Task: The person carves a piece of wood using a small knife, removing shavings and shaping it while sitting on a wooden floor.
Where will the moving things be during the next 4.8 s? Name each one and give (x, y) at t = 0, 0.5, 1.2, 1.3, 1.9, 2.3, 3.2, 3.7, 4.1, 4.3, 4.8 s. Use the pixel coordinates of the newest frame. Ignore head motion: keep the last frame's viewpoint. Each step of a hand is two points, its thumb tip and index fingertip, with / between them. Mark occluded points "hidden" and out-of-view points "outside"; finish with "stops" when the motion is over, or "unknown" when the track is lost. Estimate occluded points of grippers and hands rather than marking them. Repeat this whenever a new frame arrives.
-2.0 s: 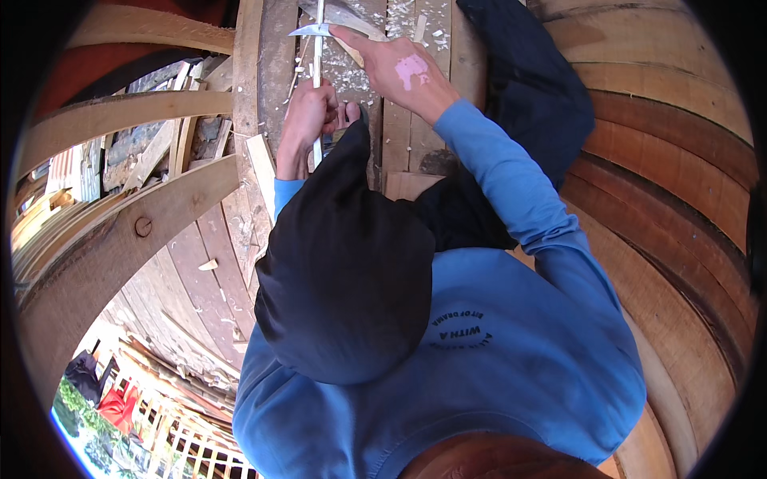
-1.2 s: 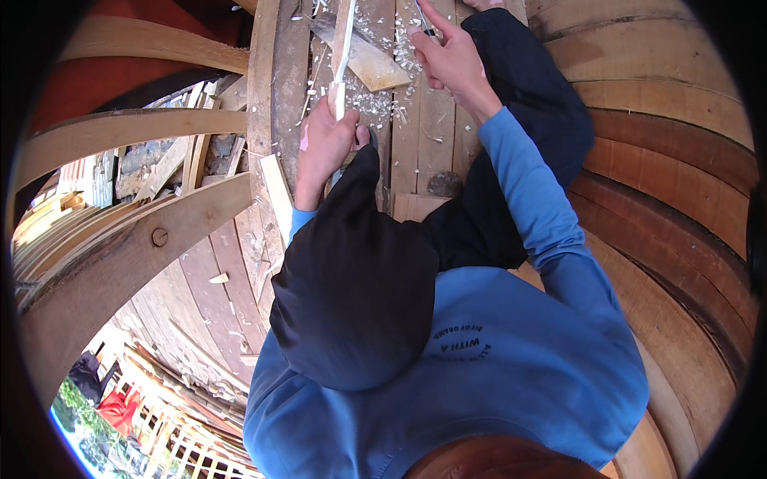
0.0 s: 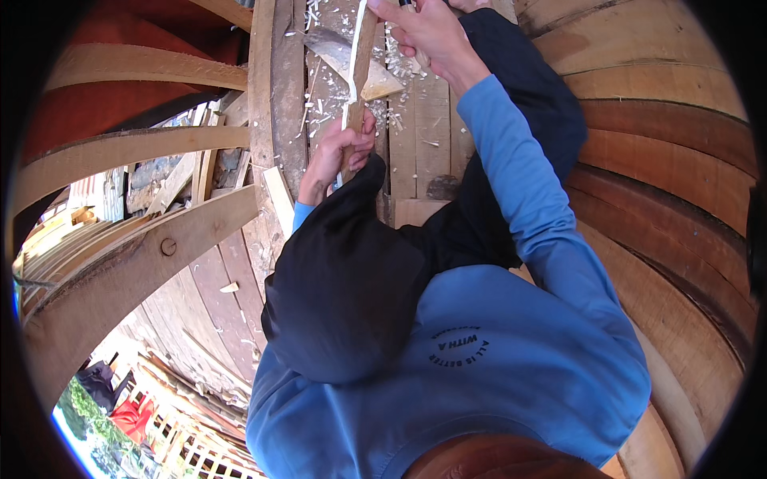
flat notched piece of pale wood: (355, 98) (360, 86) (347, 84) (348, 83) (342, 82) (313, 81) (323, 89) (329, 97) (334, 97) (344, 93) (337, 95)
small wooden-handled carving knife: (406, 6) (411, 5) (393, 16) (395, 17) (402, 24) (407, 43) (358, 55) (350, 63) (347, 47) (350, 50) (357, 59)
left hand: (367, 136)/(366, 130) (364, 102)/(375, 112) (352, 98)/(334, 100) (351, 98)/(335, 100) (343, 98)/(354, 96) (324, 94)/(326, 87) (346, 106)/(340, 110) (350, 120)/(340, 120) (353, 123)/(346, 124) (363, 123)/(354, 121) (356, 119)/(347, 119)
right hand: (376, 10)/outside (380, 15)/outside (369, 28)/(371, 9) (370, 27)/(372, 11) (383, 34)/(375, 11) (390, 46)/(390, 32) (378, 69)/(353, 42) (379, 77)/(344, 58) (373, 57)/(348, 37) (389, 15)/(375, 2) (386, 78)/(357, 56)

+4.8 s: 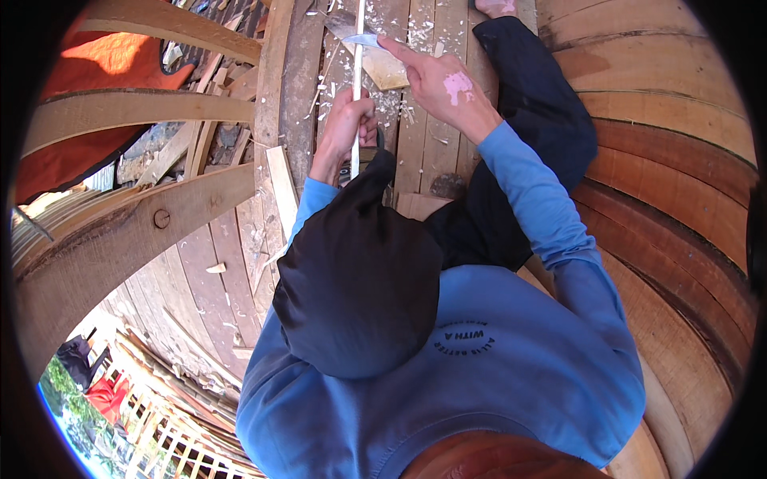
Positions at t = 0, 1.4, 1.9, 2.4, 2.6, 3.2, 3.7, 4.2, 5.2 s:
flat notched piece of pale wood: (357, 79) (362, 77) (373, 83) (373, 80) (375, 83) (373, 82) (373, 82) (369, 79) (356, 74)
small wooden-handled carving knife: (385, 46) (384, 38) (399, 12) (394, 22) (410, 6) (408, 14) (407, 21) (399, 38) (419, 39)
right hand: (411, 69)/(385, 42) (410, 60)/(380, 31) (422, 42)/(393, 10) (421, 48)/(388, 17) (430, 39)/(399, 8) (436, 34)/(406, 1) (438, 43)/(408, 12) (430, 59)/(394, 25) outside

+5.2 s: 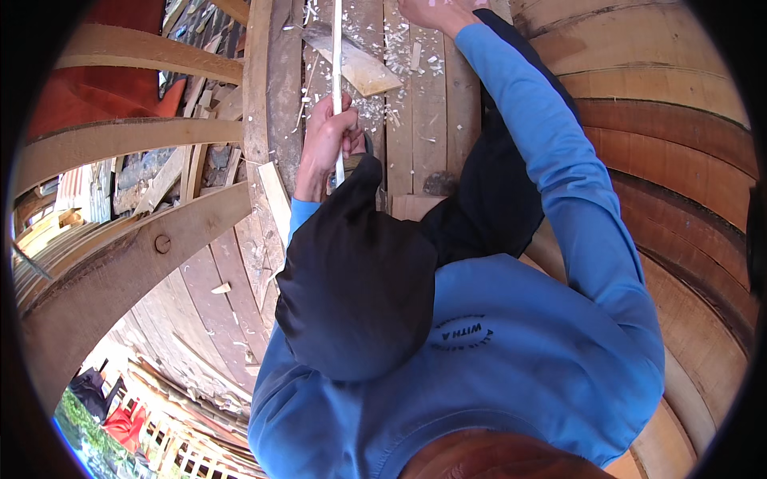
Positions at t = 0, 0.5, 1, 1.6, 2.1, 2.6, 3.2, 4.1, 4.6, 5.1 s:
flat notched piece of pale wood: (337, 84) (319, 78) (313, 80) (342, 76) (328, 77) (327, 85) (342, 86) (341, 83) (346, 82) (350, 88)
small wooden-handled carving knife: (395, 42) (403, 42) (423, 42) (394, 25) (372, 11) (355, 48) (366, 10) (358, 32) (373, 10) (368, 34)
left hand: (359, 118)/(348, 116) (335, 133)/(339, 110) (324, 136)/(336, 114) (345, 88)/(379, 90) (338, 75)/(340, 102) (348, 101)/(341, 106) (355, 111)/(349, 111) (359, 109)/(351, 109) stops
right hand: outside (399, 49)/(390, 35) (409, 49)/(410, 34) (362, 33)/outside (381, 35)/outside (388, 63)/(353, 37) (392, 37)/(356, 8) (390, 51)/(355, 22) (403, 43)/(365, 10) (401, 52)/(363, 20)

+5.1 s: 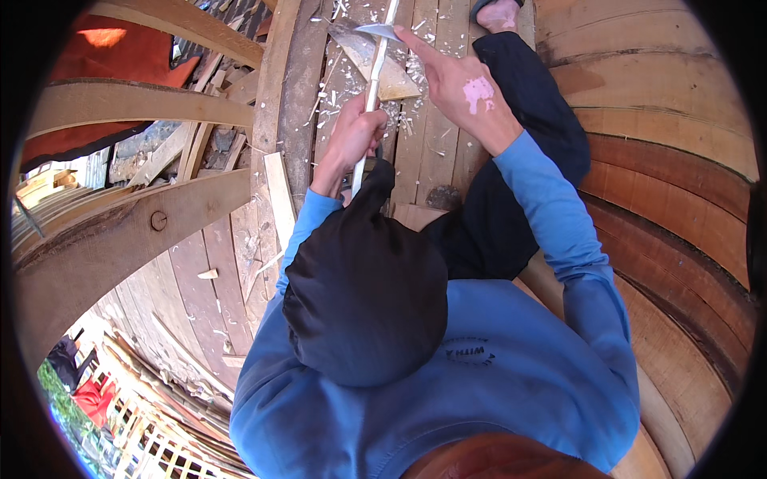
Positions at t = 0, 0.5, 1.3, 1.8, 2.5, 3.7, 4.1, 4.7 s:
small wooden-handled carving knife: (401, 38) (403, 44) (416, 37) (402, 53) (420, 28) (398, 59) (418, 23) (432, 7)
right hand: (430, 62)/(400, 24) (435, 61)/(405, 28) (440, 61)/(410, 25) (436, 68)/(404, 31) (447, 55)/(422, 19) (428, 75)/(403, 35) (433, 66)/(408, 23) (446, 46)/(422, 3)

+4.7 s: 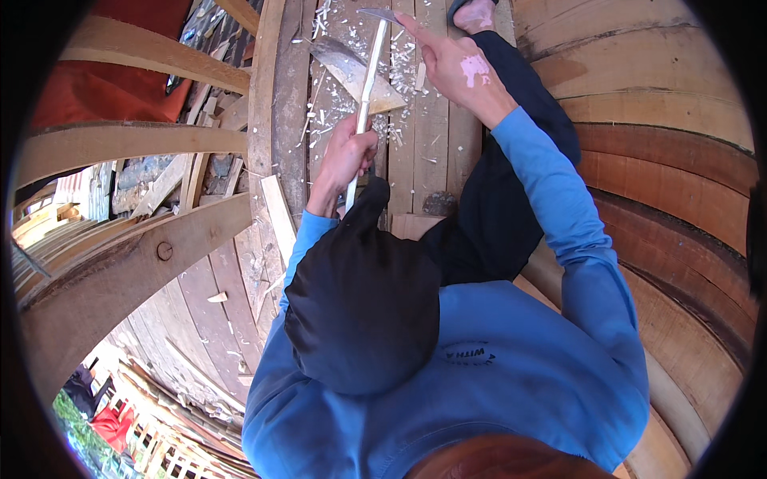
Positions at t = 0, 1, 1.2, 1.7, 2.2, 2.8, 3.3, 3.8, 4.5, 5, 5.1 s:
flat notched piece of pale wood: (364, 107) (357, 108) (355, 108) (357, 105) (358, 105) (357, 107) (357, 104) (349, 105) (351, 104) (336, 105) (336, 105)
small wooden-handled carving knife: (404, 23) (388, 63) (381, 72) (391, 38) (387, 35) (389, 31) (420, 11) (449, 87) (386, 23) (362, 70) (362, 71)
left hand: (373, 140)/(367, 136) (370, 136)/(363, 134) (367, 138)/(363, 136) (366, 139)/(362, 138) (368, 138)/(364, 135) (369, 138)/(361, 138) (368, 141)/(362, 135) (354, 151)/(357, 134) (365, 133)/(359, 132) (352, 129)/(348, 129) (352, 127)/(348, 128)
right hand: (423, 59)/(393, 20) (417, 86)/(383, 53) (415, 80)/(381, 45) (416, 78)/(384, 39) (416, 68)/(383, 31) (418, 62)/(388, 24) (441, 41)/(420, 4) (442, 66)/(436, 39) (424, 45)/(394, 3) (394, 93)/(360, 59) (391, 94)/(359, 61)

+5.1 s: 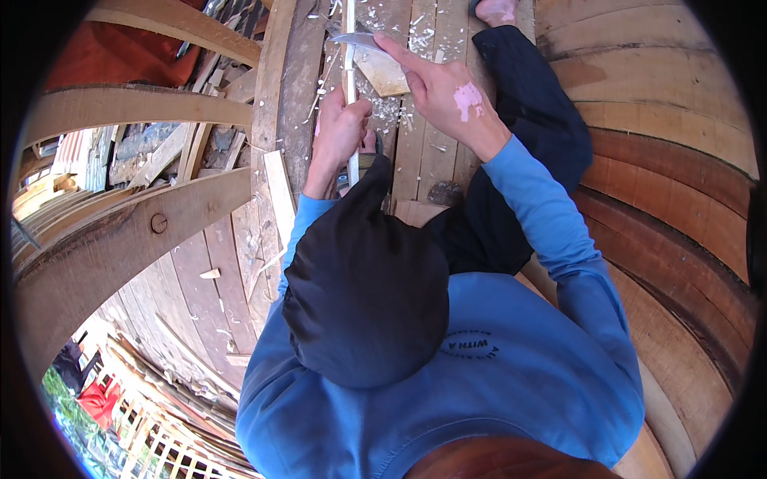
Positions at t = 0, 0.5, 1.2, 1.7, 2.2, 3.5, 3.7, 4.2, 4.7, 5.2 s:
flat notched piece of pale wood: (350, 79) (353, 81) (363, 80) (363, 80) (367, 80) (360, 84) (370, 82) stops
small wooden-handled carving knife: (382, 46) (384, 53) (396, 15) (392, 39) (412, 3) (423, 25) (424, 28) (399, 42) (393, 47) (403, 13)
left hand: (365, 103)/(361, 104) (366, 105)/(362, 106) (374, 109)/(371, 107) (375, 111)/(370, 109) (377, 112)/(374, 111) (376, 108)/(368, 107) (381, 110)/(377, 109) (377, 108)/(372, 105) (373, 107)/(370, 108) (378, 110)/(375, 111)
right hand: (410, 72)/(381, 35) (410, 77)/(385, 43) (425, 44)/(392, 6) (422, 64)/(387, 25) (433, 36)/outside (472, 32)/(459, 11) (449, 58)/(422, 24) (429, 70)/(397, 32) (421, 70)/(388, 33) (428, 46)/(397, 6)

